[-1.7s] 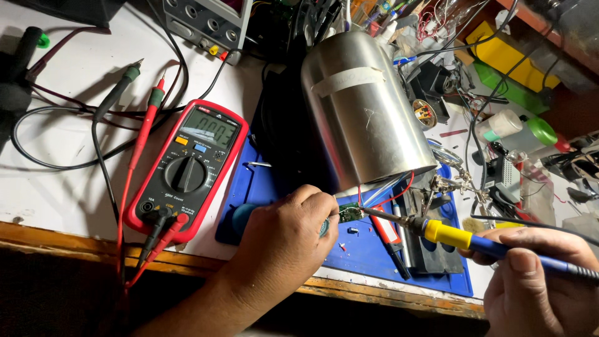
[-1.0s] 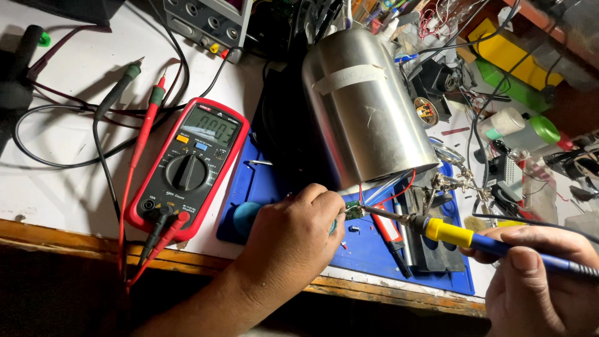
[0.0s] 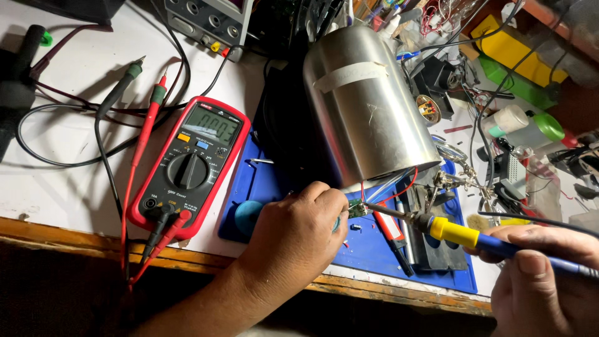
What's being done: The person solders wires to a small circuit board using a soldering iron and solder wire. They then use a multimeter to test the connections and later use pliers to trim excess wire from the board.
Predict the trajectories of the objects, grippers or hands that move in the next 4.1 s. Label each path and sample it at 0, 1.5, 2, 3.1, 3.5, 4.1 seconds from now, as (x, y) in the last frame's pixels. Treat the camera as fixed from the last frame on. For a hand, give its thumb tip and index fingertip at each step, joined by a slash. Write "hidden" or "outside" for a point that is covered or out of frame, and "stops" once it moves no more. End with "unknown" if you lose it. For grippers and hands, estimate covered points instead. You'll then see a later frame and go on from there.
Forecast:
blue and yellow soldering iron: (475, 239) (471, 264) stops
small teal spool of solder wire: (335, 225) (339, 232) (343, 231) (346, 228) (347, 227) (353, 227)
left hand: (341, 216)/(334, 222) (345, 220)/(340, 231) (347, 221)/(342, 229) (349, 219)/(343, 227) stops
right hand: (535, 259)/(522, 239) (524, 295)/(516, 276) (524, 295)/(517, 276) (523, 292)/(514, 273) stops

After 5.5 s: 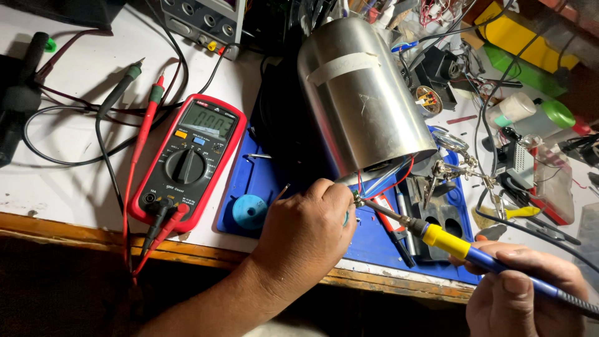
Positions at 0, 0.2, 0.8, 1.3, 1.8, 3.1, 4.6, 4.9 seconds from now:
left hand: (344, 206)/(338, 218) (345, 206)/(339, 217) (349, 210)/(336, 215) (337, 237)/(345, 214) (341, 230)/(344, 210) (346, 230)/(347, 210) stops

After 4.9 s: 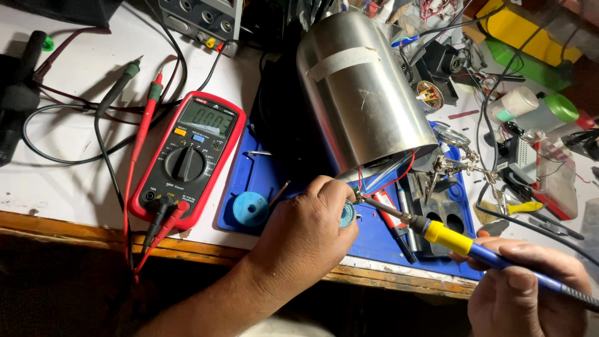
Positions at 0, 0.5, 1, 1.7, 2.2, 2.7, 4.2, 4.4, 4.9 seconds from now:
blue and yellow soldering iron: (470, 248) (514, 266) (523, 288) hidden hidden (519, 69) (507, 79) stops
small teal spool of solder wire: (345, 214) (315, 222) (294, 191) (296, 189) (294, 189) (294, 189) hidden (294, 185) (294, 185)
left hand: (348, 223)/(348, 205) (334, 226)/(326, 207) (305, 203)/(300, 184) (308, 205)/(302, 182) (308, 196)/(299, 173) (305, 198)/(298, 173) (340, 209)/(338, 200) (361, 221)/(356, 202) (366, 212)/(356, 191)
right hand: (526, 276)/(514, 255) (570, 299)/(549, 275) (551, 312)/(531, 288) outside outside (534, 71)/(531, 79) (545, 255)/(523, 221) (412, 256)/(397, 233) (396, 246)/(380, 224)

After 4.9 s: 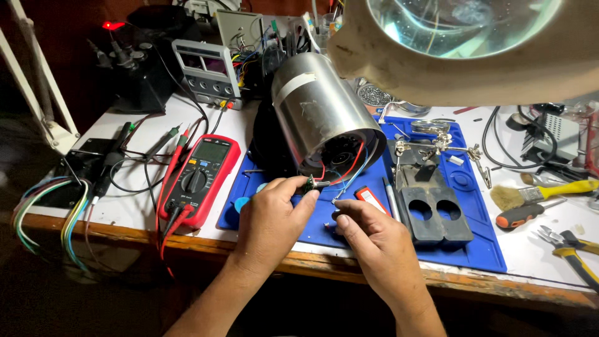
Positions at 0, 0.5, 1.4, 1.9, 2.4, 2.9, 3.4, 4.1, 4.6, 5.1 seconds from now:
left hand: (315, 200)/(310, 186) (306, 195)/(309, 183) (306, 190)/(301, 181) (308, 188)/(301, 184) (308, 197)/(305, 182) (312, 199)/(302, 182) (310, 198)/(305, 171) (307, 195)/(305, 174) (304, 194)/(307, 173) (302, 193)/(308, 173)
right hand: (341, 225)/(335, 211) (327, 212)/(321, 195) (309, 208)/(305, 190) (313, 196)/(310, 192) (330, 197)/(330, 186) (334, 176)/(333, 148) (319, 188)/(318, 158) (318, 201)/(312, 164) (365, 193)/(359, 178) (331, 206)/(324, 193)

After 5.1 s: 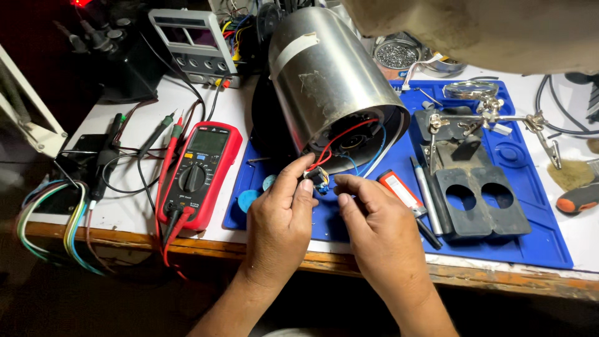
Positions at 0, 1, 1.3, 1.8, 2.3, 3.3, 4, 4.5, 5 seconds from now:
small green circuit board with wires: (316, 176) (313, 175) (304, 177) (303, 179) (301, 180) (310, 179) (314, 175) stops
left hand: (307, 189)/(313, 163) (302, 187)/(311, 162) (297, 188)/(305, 163) (295, 187)/(305, 162) (294, 190)/(302, 164) (305, 186)/(311, 162) stops
right hand: (344, 203)/(335, 185) (379, 187)/(369, 170) (363, 195)/(357, 175) (357, 187)/(373, 193) (344, 184)/(347, 187) (354, 194)/(352, 195) (352, 197)/(351, 189) (326, 193)/(326, 185) (326, 196)/(327, 189)

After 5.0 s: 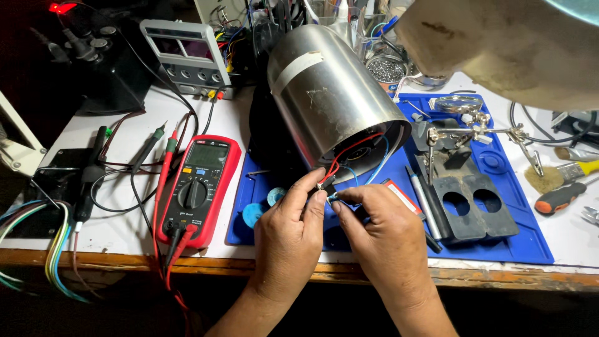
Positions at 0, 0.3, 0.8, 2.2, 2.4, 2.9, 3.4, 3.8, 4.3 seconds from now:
left hand: (322, 199)/(322, 176) (323, 200)/(322, 178) (339, 207)/(324, 180) (332, 214)/(323, 180) stops
right hand: (338, 210)/(339, 202) (337, 206)/(342, 205) (342, 207)/(349, 216) (350, 205)/(347, 211) (351, 206)/(346, 208) (365, 204)/(356, 198) (423, 197)/(419, 182) (376, 197)/(365, 179) (370, 201)/(359, 185)

